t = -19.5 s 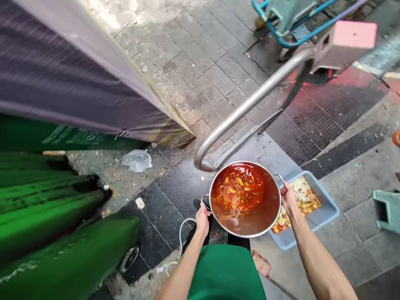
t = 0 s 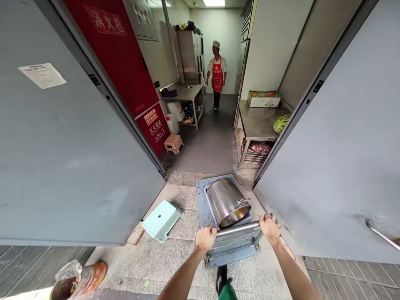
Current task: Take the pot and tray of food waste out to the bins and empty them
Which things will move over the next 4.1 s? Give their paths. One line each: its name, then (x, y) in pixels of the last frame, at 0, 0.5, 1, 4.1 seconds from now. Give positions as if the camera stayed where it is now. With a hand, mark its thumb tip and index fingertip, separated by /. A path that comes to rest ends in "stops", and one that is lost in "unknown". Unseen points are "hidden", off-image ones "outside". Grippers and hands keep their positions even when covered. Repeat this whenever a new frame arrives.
blue-gray platform cart with metal handle: (225, 223) (212, 167) (216, 137) (229, 85)
left hand: (211, 227)/(212, 235) (193, 158)/(193, 161) (202, 134)/(203, 137) (225, 84)/(225, 85)
right hand: (262, 217)/(262, 219) (232, 165)/(230, 170) (233, 137)/(232, 141) (232, 85)/(232, 87)

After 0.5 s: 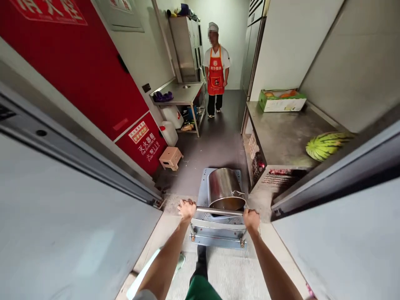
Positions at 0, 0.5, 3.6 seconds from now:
blue-gray platform cart with metal handle: (219, 212) (223, 158) (233, 78)
left hand: (192, 201)/(193, 202) (204, 154)/(205, 158) (228, 77)/(228, 78)
right hand: (248, 207)/(246, 213) (245, 156)/(243, 161) (237, 78)/(236, 81)

